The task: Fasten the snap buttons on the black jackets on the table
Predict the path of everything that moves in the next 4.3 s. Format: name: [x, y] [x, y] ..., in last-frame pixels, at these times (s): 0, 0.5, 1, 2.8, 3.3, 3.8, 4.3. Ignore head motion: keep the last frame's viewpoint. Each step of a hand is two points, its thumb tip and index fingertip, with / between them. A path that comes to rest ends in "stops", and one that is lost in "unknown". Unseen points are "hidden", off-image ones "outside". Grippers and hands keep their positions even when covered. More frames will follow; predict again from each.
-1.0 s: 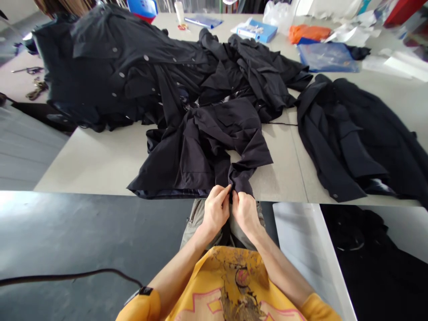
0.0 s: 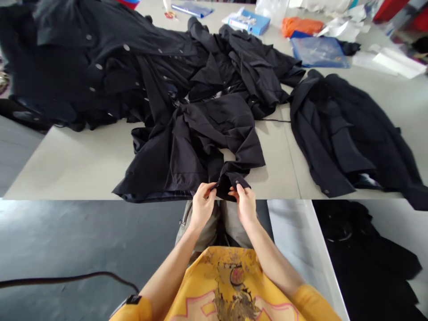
left hand: [215, 189]/[218, 186] [219, 194]/[221, 190] [224, 195]/[226, 190] [224, 196]/[228, 194] [228, 189]/[229, 182] [226, 170]/[227, 167] [226, 170]/[227, 164]
right hand: [237, 183]/[233, 188] [244, 180]/[243, 183] [233, 195]/[233, 205] [233, 192]/[232, 187] [228, 190]/[226, 180] [225, 171]/[225, 162] [226, 171]/[224, 164]

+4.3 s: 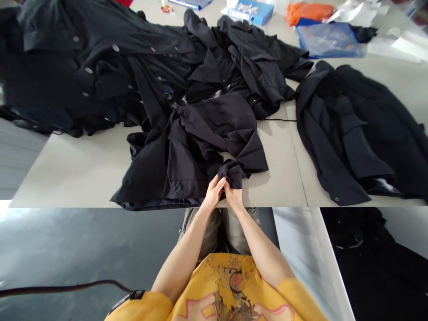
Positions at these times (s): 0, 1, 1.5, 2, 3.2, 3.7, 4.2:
left hand: [225, 178]/[226, 171] [226, 179]/[228, 172] [231, 179]/[231, 173] [234, 177]/[234, 174] [233, 179]/[231, 178] [230, 175]/[229, 165] [253, 176]/[253, 173]
right hand: [225, 179]/[224, 171] [226, 180]/[225, 171] [227, 180]/[226, 172] [229, 180]/[229, 170] [228, 180]/[228, 173] [232, 190]/[230, 185] [283, 230]/[289, 250]

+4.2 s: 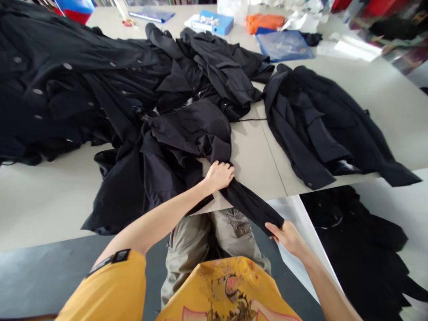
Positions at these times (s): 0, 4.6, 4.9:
black snap-button jacket: [167, 160] [156, 168] [156, 164]
left hand: [233, 176]/[233, 174] [258, 182]/[261, 187] [252, 177]/[258, 179]
right hand: [265, 224]/[273, 241] [244, 193]/[246, 203] [239, 190]/[246, 201]

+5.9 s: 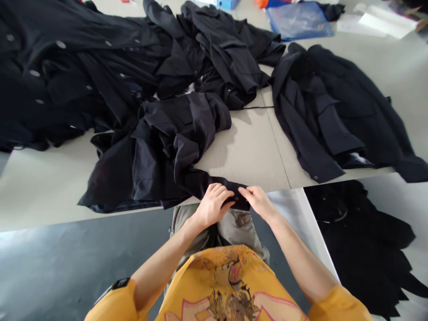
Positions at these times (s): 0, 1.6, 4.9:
black snap-button jacket: [160, 152] [112, 171] [357, 113]
left hand: [234, 200]/[233, 197] [199, 205]/[207, 201] [266, 87]/[263, 77]
right hand: [238, 188]/[250, 199] [209, 217]/[210, 217] [359, 103]/[373, 95]

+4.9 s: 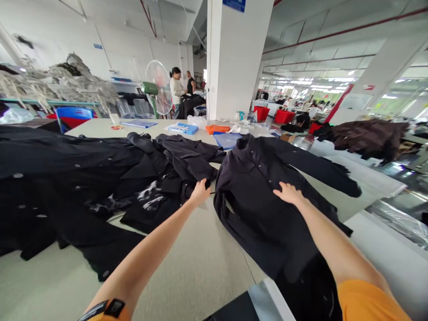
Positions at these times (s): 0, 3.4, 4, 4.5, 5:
black snap-button jacket: [271, 201] [258, 214] stops
black snap-button jacket: [164, 192] outside outside outside outside
left hand: [211, 187]/[209, 180] outside outside outside outside
right hand: [274, 190]/[279, 184] outside [222, 241]/[223, 233] [212, 225]/[212, 222] [177, 317]/[183, 316]

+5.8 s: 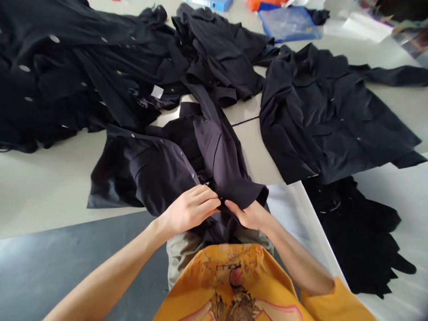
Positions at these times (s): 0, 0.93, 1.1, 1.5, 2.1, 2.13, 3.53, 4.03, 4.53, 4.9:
black snap-button jacket: [184, 169] [190, 164] [188, 163] [189, 165] [187, 166] [186, 166] [200, 177] [211, 182] [204, 182] [205, 175]
left hand: [218, 209]/[219, 208] [221, 208]/[217, 209] [223, 204]/[220, 206] [225, 203]/[220, 204] [227, 204]/[224, 205] [227, 203]/[224, 204] [240, 160]/[243, 160] unknown
right hand: [226, 203]/[219, 197] [218, 211]/[214, 208] [219, 210]/[212, 203] [222, 205]/[218, 198] [225, 206]/[220, 198] [225, 206]/[220, 197] [275, 185]/[274, 179] [305, 190]/[307, 176] [289, 174]/[285, 170] [294, 180]/[298, 176]

